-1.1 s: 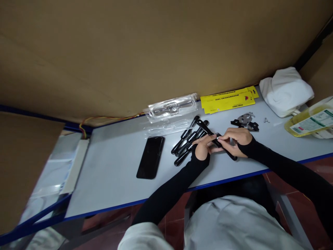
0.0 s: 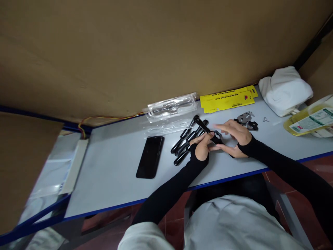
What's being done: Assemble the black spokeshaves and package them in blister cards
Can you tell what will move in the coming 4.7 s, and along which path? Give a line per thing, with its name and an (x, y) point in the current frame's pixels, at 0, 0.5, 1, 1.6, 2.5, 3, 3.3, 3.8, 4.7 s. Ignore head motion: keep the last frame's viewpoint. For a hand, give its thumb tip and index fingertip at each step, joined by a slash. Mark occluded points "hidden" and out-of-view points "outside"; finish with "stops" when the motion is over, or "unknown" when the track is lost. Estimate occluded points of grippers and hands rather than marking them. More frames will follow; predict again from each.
right hand: (219, 144)/(216, 134) (217, 151)/(225, 146) (223, 141)/(223, 141) (216, 143)/(220, 136) (220, 144)/(223, 140) (220, 144)/(223, 140) (219, 148)/(226, 144) (219, 142)/(216, 141) (217, 142)/(219, 130)

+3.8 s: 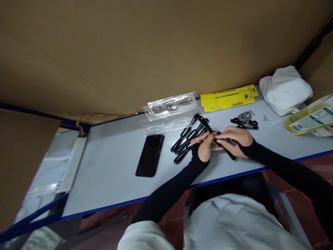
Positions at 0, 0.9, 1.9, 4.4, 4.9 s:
black spokeshave: (217, 140) (219, 140) (218, 138) (214, 134) (212, 148)
clear plastic blister shell: (166, 126) (166, 126) (166, 126) (216, 141) (208, 153)
left hand: (217, 132)/(215, 133) (220, 133)/(219, 135) (218, 131)/(217, 133) (214, 129)/(212, 125) (219, 143)/(224, 137)
right hand: (219, 140)/(217, 139) (217, 141)/(220, 129) (217, 135)/(217, 129) (219, 123)/(218, 120) (235, 99)/(240, 92)

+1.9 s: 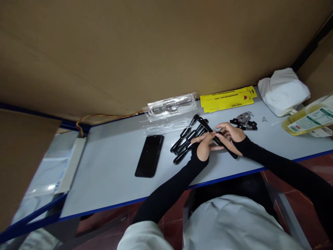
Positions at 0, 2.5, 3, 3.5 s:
black spokeshave: (217, 139) (213, 134) (211, 149) (195, 157)
clear plastic blister shell: (166, 127) (215, 142) (207, 154) (189, 163)
yellow backing card: (228, 101) (228, 101) (228, 100) (243, 119)
left hand: (217, 132)/(216, 134) (214, 129)/(212, 126) (218, 144)/(223, 138) (199, 159)/(212, 150)
right hand: (216, 135)/(216, 129) (219, 123)/(217, 120) (234, 100)/(239, 93) (238, 106)/(247, 105)

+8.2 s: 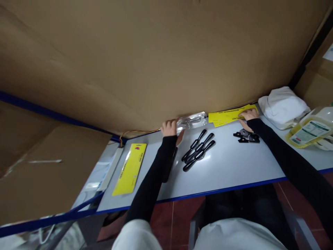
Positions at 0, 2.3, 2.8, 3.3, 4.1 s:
clear plastic blister shell: (190, 123) (189, 130) (193, 133) stops
black spokeshave: (195, 144) (195, 144) (195, 144) (195, 144) (210, 143)
flat steel blade: hidden hidden (244, 133) (245, 131) (213, 142)
right hand: (239, 121)/(239, 118) (213, 123)/(220, 118) (238, 123)/(237, 121) (245, 137)/(242, 130) (212, 141)/(219, 144)

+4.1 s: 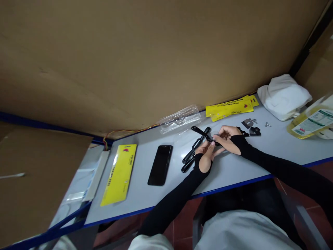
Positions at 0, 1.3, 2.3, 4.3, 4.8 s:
small black cap iron: hidden (238, 130) (223, 131) (212, 143) (210, 142)
small silver thumbscrew: hidden hidden hidden (215, 138) (211, 143)
right hand: (212, 137)/(220, 139) (248, 121)/(246, 117) (221, 131)/(224, 130) (217, 138)/(213, 138) (213, 145)/(210, 145)

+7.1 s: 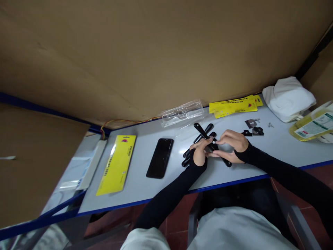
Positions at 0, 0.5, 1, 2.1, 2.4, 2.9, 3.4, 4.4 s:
clear plastic blister shell: (190, 128) (190, 128) (190, 128) (190, 128) (190, 128) (190, 128) (190, 128) (220, 145)
black spokeshave: (212, 144) (212, 144) (211, 143) (211, 143) (212, 142) (217, 144) (218, 138) (219, 133)
left hand: (212, 138)/(212, 139) (211, 138)/(211, 139) (214, 142)/(209, 138) (210, 133)/(212, 138) (210, 133)/(213, 137) (216, 139)/(217, 142) (219, 137)/(219, 138) (216, 138)/(215, 123)
right hand: (215, 153)/(222, 150) (215, 152)/(213, 144) (213, 154)/(217, 151) (212, 153)/(223, 150) (212, 154)/(222, 151) (217, 142)/(220, 143) (218, 136)/(218, 138) (219, 135)/(219, 134)

